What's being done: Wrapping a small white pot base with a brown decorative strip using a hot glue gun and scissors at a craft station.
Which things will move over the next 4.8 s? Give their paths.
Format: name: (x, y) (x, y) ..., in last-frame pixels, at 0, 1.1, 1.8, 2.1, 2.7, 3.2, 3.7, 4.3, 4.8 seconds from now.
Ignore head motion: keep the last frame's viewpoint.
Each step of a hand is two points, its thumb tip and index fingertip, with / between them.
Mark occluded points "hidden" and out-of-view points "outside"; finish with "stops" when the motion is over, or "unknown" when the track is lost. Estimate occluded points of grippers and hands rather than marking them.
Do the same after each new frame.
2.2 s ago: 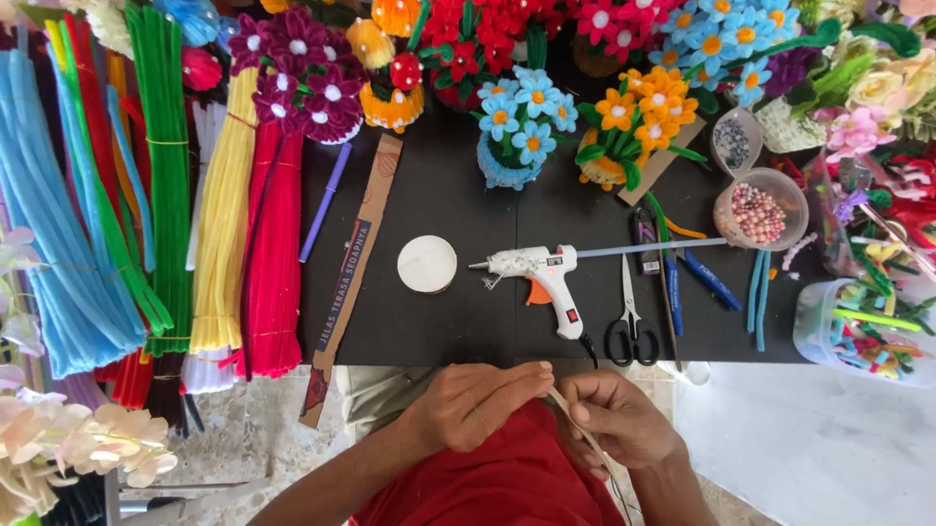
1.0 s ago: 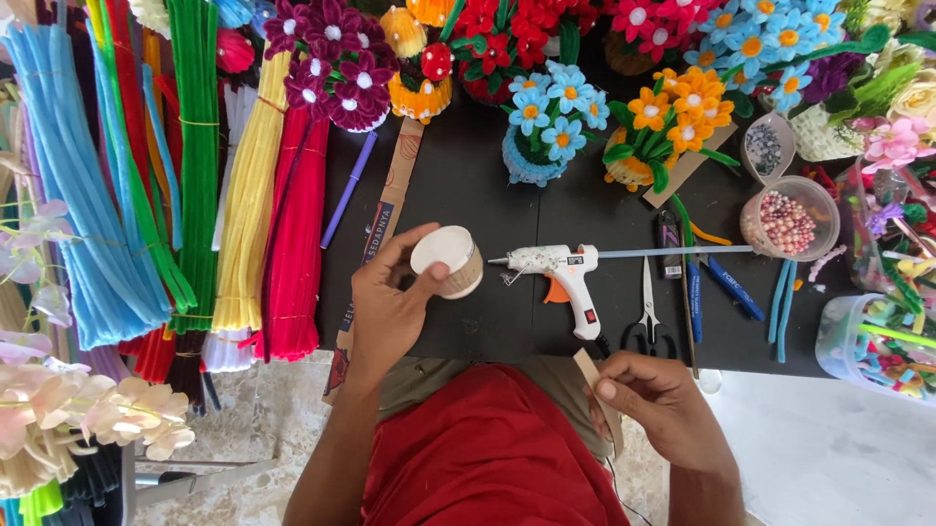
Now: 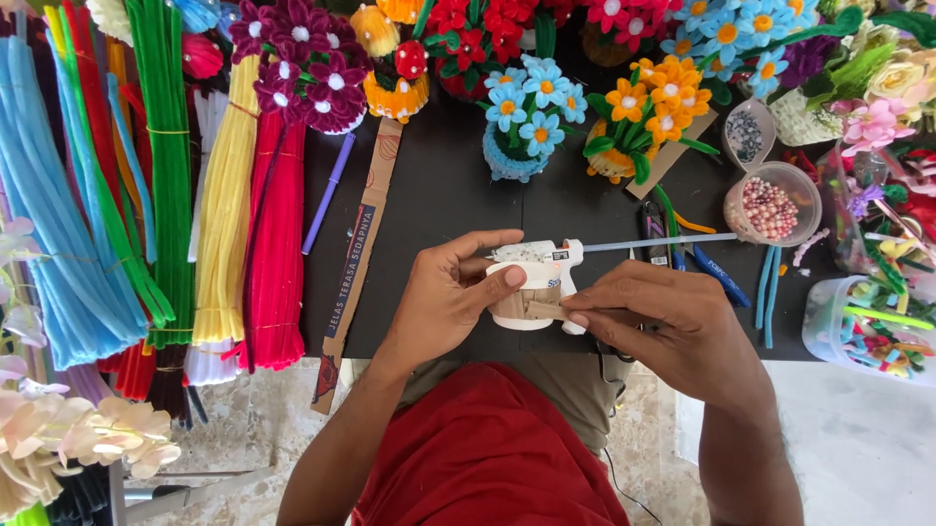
small white paper cup pot base: (524, 297) (528, 297) (531, 295) (535, 291) (532, 282) (530, 279) (532, 278) (520, 274) (512, 275)
short brown cardboard strip: (547, 310) (542, 300) (544, 299) (545, 301) (526, 291) (523, 286) (524, 280) (518, 277) (512, 279)
left hand: (519, 272)/(523, 237) (526, 275)/(529, 242) (539, 274)/(534, 250) (537, 287)/(524, 242) (549, 319)/(514, 226) (551, 306)/(513, 219) (544, 297)/(520, 222) (514, 268)/(520, 216) (494, 263)/(518, 218)
right hand: (580, 326)/(566, 306) (564, 314)/(568, 303) (556, 304)/(568, 302) (557, 301)/(569, 302) (556, 299)/(568, 300) (552, 298)/(564, 301) (548, 293)/(562, 295) stops

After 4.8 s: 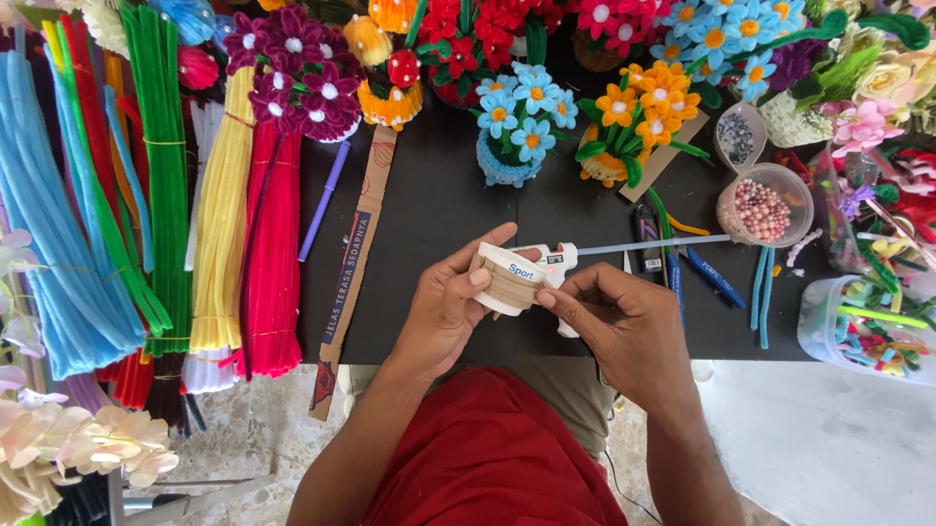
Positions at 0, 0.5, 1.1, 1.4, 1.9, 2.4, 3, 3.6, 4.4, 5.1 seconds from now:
small white paper cup pot base: (506, 279) (508, 284) (506, 287) (505, 287) (503, 287) (499, 283) (501, 286) (501, 291) (465, 293) (477, 308)
short brown cardboard strip: (506, 283) (506, 289) (504, 292) (503, 292) (500, 293) (496, 290) (498, 292) (499, 298) (464, 297) (476, 312)
left hand: (488, 267)/(512, 223) (487, 271)/(521, 233) (477, 269)/(524, 235) (475, 262)/(529, 236) (468, 258)/(531, 236) (461, 254)/(529, 233) (463, 255)/(531, 234) (458, 268)/(535, 247) (422, 276)/(495, 247) (433, 293)/(498, 258)
right hand: (545, 292)/(554, 300) (538, 298)/(550, 308) (544, 309)/(549, 320) (540, 311)/(547, 322) (541, 311)/(548, 319) (536, 306)/(537, 320) (541, 307)/(548, 326) (536, 317)/(547, 329) (503, 312)/(516, 301) (504, 329)/(523, 262)

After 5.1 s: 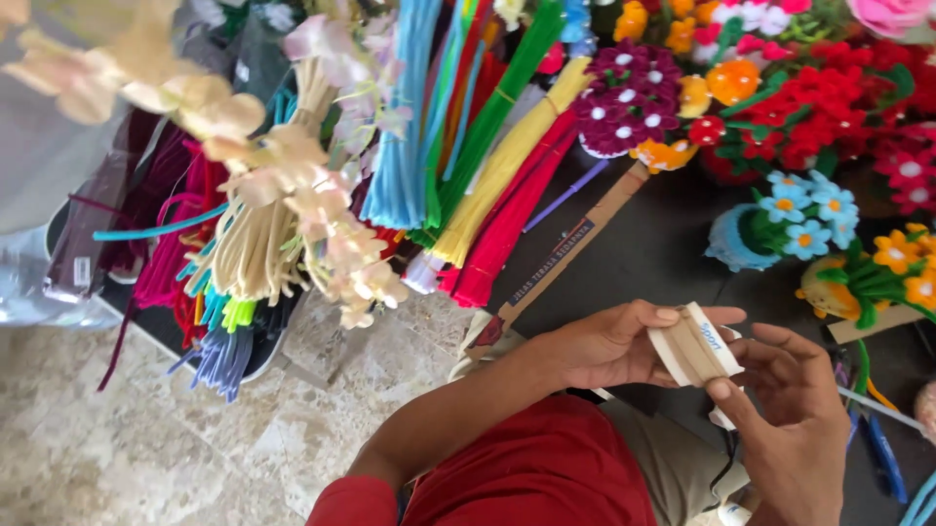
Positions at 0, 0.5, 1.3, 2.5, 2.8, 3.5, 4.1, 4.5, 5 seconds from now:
small white paper cup pot base: (693, 346) (695, 347) (709, 380) (750, 389) (753, 407) (759, 407) (767, 418) (756, 394) (754, 381)
short brown cardboard strip: (690, 349) (693, 349) (698, 384) (738, 388) (744, 409) (746, 409) (758, 419) (745, 396) (738, 383)
left hand: (678, 313)/(737, 316) (678, 311)/(723, 293) (683, 352)/(702, 311) (681, 319)/(689, 333) (711, 358)/(722, 341) (737, 369)/(743, 367) (587, 286)/(585, 331) (655, 339)/(654, 332) (753, 416)/(752, 343)
right hand: (712, 376)/(755, 332) (711, 373)/(725, 409) (712, 415)/(743, 367) (753, 417)/(789, 348) (751, 446)/(790, 361) (742, 446)/(796, 363) (760, 452)/(816, 373) (760, 429)/(799, 353) (748, 416)/(798, 333)

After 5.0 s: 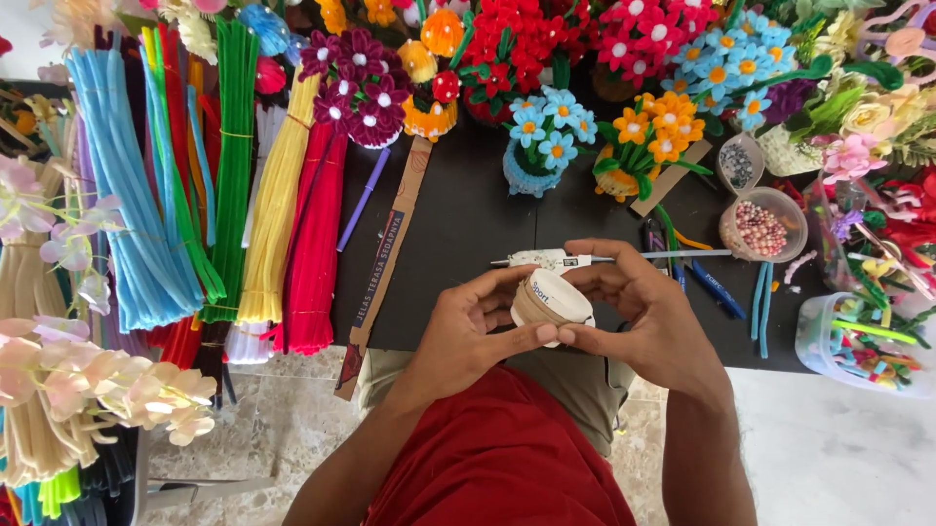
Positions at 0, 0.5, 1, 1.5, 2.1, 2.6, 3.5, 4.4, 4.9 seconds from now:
small white paper cup pot base: (551, 304) (551, 296) (531, 282) (526, 287) (526, 294) (515, 294) (514, 310) (531, 291) (536, 287)
short brown cardboard strip: (541, 313) (535, 306) (547, 297) (550, 298) (544, 306) (533, 302) (522, 324) (553, 298) (570, 298)
left hand: (557, 338)/(543, 270) (551, 324)/(536, 254) (536, 299)/(533, 256) (521, 294)/(521, 260) (509, 297)/(523, 269) (485, 286)/(531, 272) (474, 311)/(530, 285) (504, 283)/(545, 256) (523, 287)/(532, 253)
right hand: (559, 338)/(567, 245) (560, 329)/(571, 228) (584, 311)/(583, 277) (581, 298)/(587, 300) (568, 305)/(574, 311) (560, 306)/(564, 313) (556, 311)/(562, 320) (605, 303)/(606, 320) (608, 303)/(626, 322)

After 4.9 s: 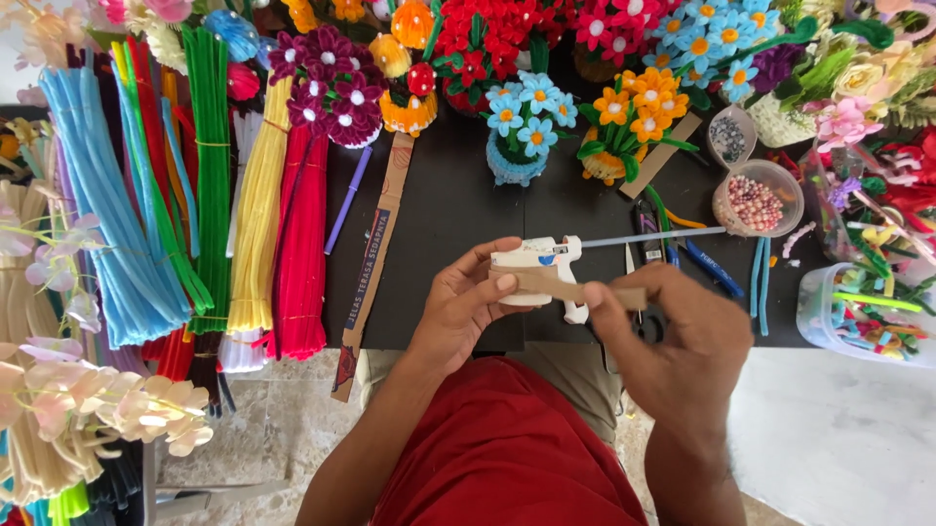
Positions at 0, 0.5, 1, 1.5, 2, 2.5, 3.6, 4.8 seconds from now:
small white paper cup pot base: (522, 278) (509, 274) (512, 279) (514, 283) (516, 285) (518, 278) (449, 293) (479, 269)
short brown cardboard strip: (553, 286) (535, 277) (541, 281) (546, 287) (544, 286) (542, 283) (443, 295) (480, 270)
white hot glue gun: (553, 253) (553, 253) (553, 253) (553, 253) (553, 253) (553, 253) (553, 253) (638, 300)
left hand: (508, 278)/(517, 243) (482, 272)/(504, 240) (489, 282)/(505, 240) (509, 284)/(520, 243) (521, 290)/(514, 238) (530, 292)/(513, 231) (402, 299)/(476, 224) (441, 261)/(511, 242)
right hand: (587, 291)/(607, 308) (558, 273)/(571, 289) (548, 274)/(561, 288) (542, 280)/(557, 292) (544, 279)/(558, 284) (544, 278)/(558, 288) (549, 297)/(579, 266) (632, 325)/(643, 377)

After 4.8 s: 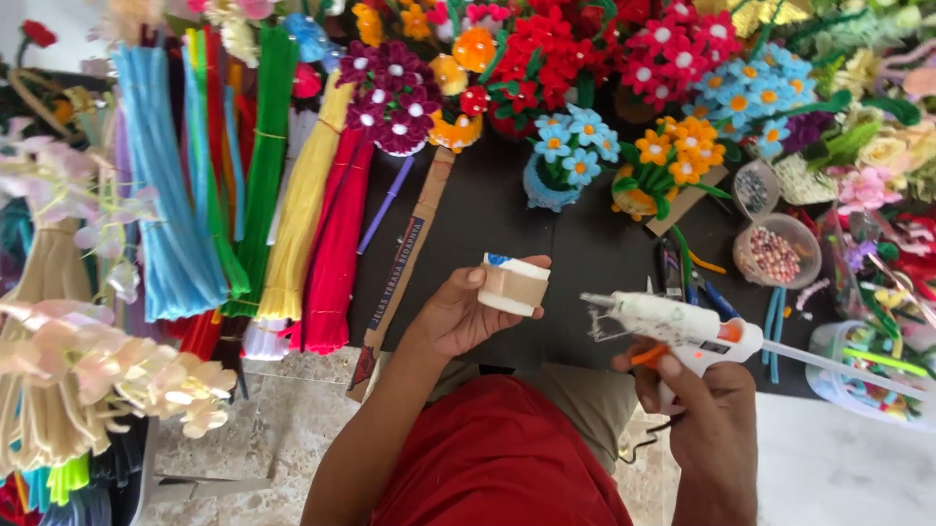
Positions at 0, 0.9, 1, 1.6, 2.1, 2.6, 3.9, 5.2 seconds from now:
small white paper cup pot base: (513, 285) (536, 267) (536, 267) (539, 268) (540, 269) (538, 269) (536, 267) (527, 257)
short brown cardboard strip: (515, 286) (535, 264) (538, 263) (540, 264) (543, 265) (541, 263) (533, 261) (527, 256)
white hot glue gun: (684, 330) (624, 296) (623, 295) (626, 288) (628, 288) (631, 288) (636, 291) (650, 286)
left hand: (481, 273)/(545, 263) (513, 252)/(548, 248) (514, 254)/(548, 247) (510, 254)/(544, 249) (512, 253)/(545, 248) (511, 254)/(543, 248) (511, 250)/(547, 243) (499, 240)/(542, 237)
right hand: (663, 356)/(669, 408) (601, 330)/(611, 311) (601, 327)/(610, 306) (595, 313)/(607, 320) (595, 310)/(610, 321) (597, 313)/(610, 321) (610, 320)/(621, 328) (613, 312)/(624, 324)

